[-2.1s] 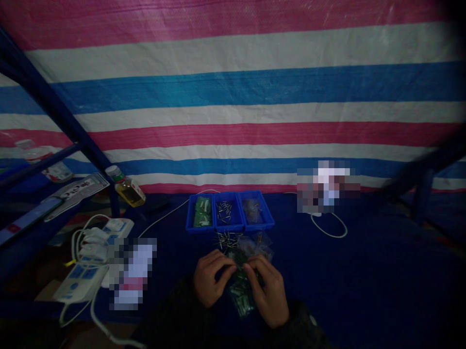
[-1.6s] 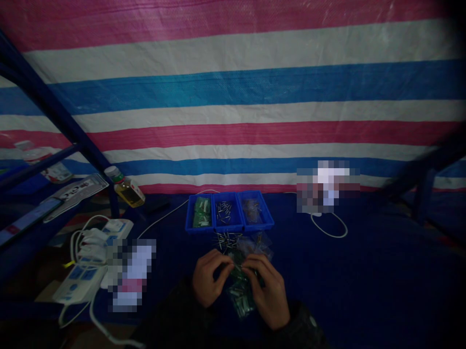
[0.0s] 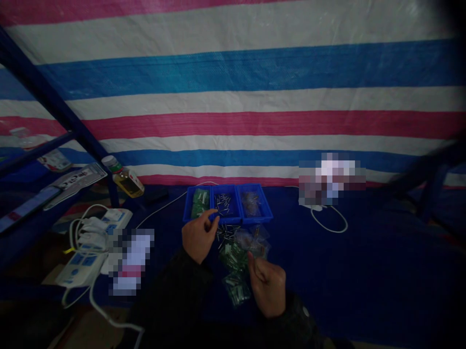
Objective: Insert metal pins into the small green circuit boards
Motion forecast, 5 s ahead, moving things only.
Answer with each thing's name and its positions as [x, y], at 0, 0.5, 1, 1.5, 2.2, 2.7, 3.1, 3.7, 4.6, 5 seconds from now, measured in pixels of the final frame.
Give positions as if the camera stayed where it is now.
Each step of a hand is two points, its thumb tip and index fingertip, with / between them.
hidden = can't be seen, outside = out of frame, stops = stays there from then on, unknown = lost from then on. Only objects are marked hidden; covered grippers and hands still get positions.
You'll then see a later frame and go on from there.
small green circuit board: [250, 254] [248, 253] [248, 253] [246, 253] [234, 253] [234, 257] [234, 257] [234, 257] [237, 257] [238, 255]
metal pin: hidden [215, 236] [214, 233] [209, 227] [230, 251] [232, 257] stops
left hand: [217, 218]/[217, 213] [212, 237]/[213, 237] [209, 234]/[207, 236] [203, 230]/[201, 233] [226, 253]/[229, 257] [232, 259]/[234, 263] [230, 257]/[232, 262] [229, 257]/[232, 263] [228, 255]/[229, 261] [226, 252]/[228, 258]
right hand: [250, 258]/[264, 286] [250, 257]/[263, 285] [250, 257]/[265, 282] [248, 257]/[263, 281] [240, 258]/[232, 258] [239, 259]/[233, 262] [239, 260]/[232, 258] [241, 261]/[232, 259] [243, 259]/[237, 263] [245, 256]/[238, 257]

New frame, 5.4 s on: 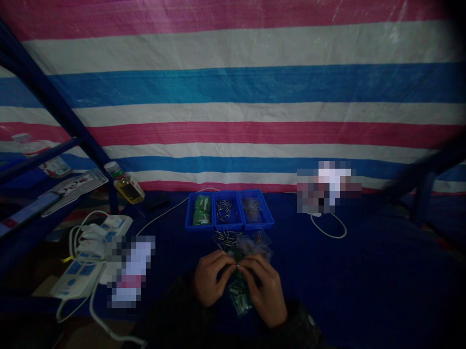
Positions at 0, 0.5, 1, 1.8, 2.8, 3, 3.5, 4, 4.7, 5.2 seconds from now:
small bag of green circuit boards: [241, 300] [241, 300] [241, 300] [241, 300] [244, 300] [245, 309] [238, 271] [238, 263] stops
left hand: [235, 267]/[238, 270] [236, 268]/[238, 271] [234, 264]/[236, 270] [230, 258]/[232, 252] [249, 344]/[247, 297] outside/[249, 309] [231, 277]/[231, 276] [227, 259]/[237, 257] [228, 258]/[236, 260] [230, 259]/[233, 261]
right hand: [243, 267]/[236, 270] [244, 265]/[244, 281] [247, 265]/[242, 272] [265, 259]/[262, 257] [257, 260]/[253, 257] [256, 261]/[253, 257] [256, 271]/[248, 265] [249, 265]/[241, 257] [251, 265]/[244, 261] [249, 265]/[243, 265]

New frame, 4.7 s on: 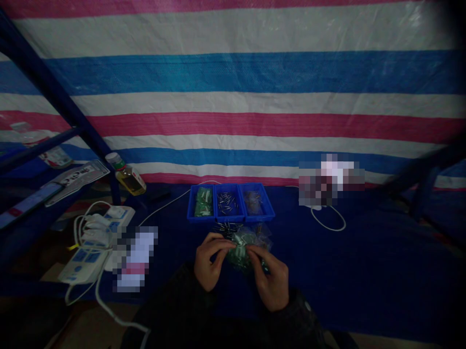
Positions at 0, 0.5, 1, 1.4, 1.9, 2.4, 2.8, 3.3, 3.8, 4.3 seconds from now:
left hand: [228, 248]/[236, 250] [231, 249]/[234, 251] [229, 248]/[237, 247] [232, 250]/[233, 251] [230, 249]/[236, 248] [233, 252]/[232, 251] [230, 250]/[234, 253] [234, 253]/[231, 247] [238, 259]/[240, 254] [242, 263]/[242, 256]
right hand: [251, 255]/[244, 251] [249, 255]/[243, 255] [254, 256]/[247, 251] [250, 256]/[244, 257] [254, 257]/[245, 247] [248, 257]/[243, 254] [245, 259]/[239, 255] [245, 258]/[243, 252] [247, 258]/[243, 259] [249, 257]/[243, 263]

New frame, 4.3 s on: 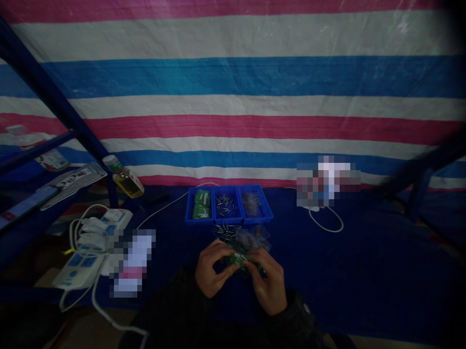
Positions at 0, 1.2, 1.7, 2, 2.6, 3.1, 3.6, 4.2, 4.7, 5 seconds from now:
small bag of green circuit boards: [238, 260] [236, 254] [235, 254] [212, 229] [204, 199] [205, 201] [206, 205] [202, 202] stops
small clear plastic bag: hidden hidden hidden hidden hidden hidden hidden [249, 239] [253, 246] [247, 257]
left hand: [241, 266]/[241, 258] [235, 256]/[236, 257] [233, 257]/[233, 259] [207, 230]/[198, 226] [203, 194]/[203, 193] [202, 194]/[206, 192] [206, 199]/[210, 198] [228, 236]/[238, 237] [241, 256]/[253, 254] [247, 264]/[251, 264]
right hand: [248, 260]/[242, 265] [241, 261]/[240, 266] [242, 262]/[240, 266] [247, 259]/[245, 253] [247, 258]/[243, 261] [272, 246]/[269, 246] [260, 247]/[260, 240] [256, 248]/[259, 242] [263, 248]/[264, 245] [250, 258]/[254, 262]

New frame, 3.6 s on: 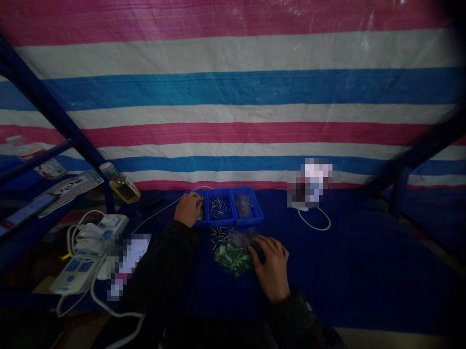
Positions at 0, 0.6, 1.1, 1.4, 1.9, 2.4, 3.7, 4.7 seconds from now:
small clear plastic bag: hidden [242, 240] [244, 247] [238, 257] [235, 259] stops
left hand: [201, 203]/[205, 201] [219, 237]/[228, 237] [232, 256]/[243, 253] [237, 264]/[241, 263] [227, 258]/[232, 260] [233, 259]/[233, 264] [229, 256]/[235, 252] [226, 254]/[236, 253]
right hand: [252, 247]/[252, 241] [248, 248]/[251, 243] [253, 248]/[255, 246] [241, 258]/[244, 261] [241, 268]/[232, 259] [238, 262]/[231, 264] [244, 264]/[236, 257] [244, 261]/[236, 255]

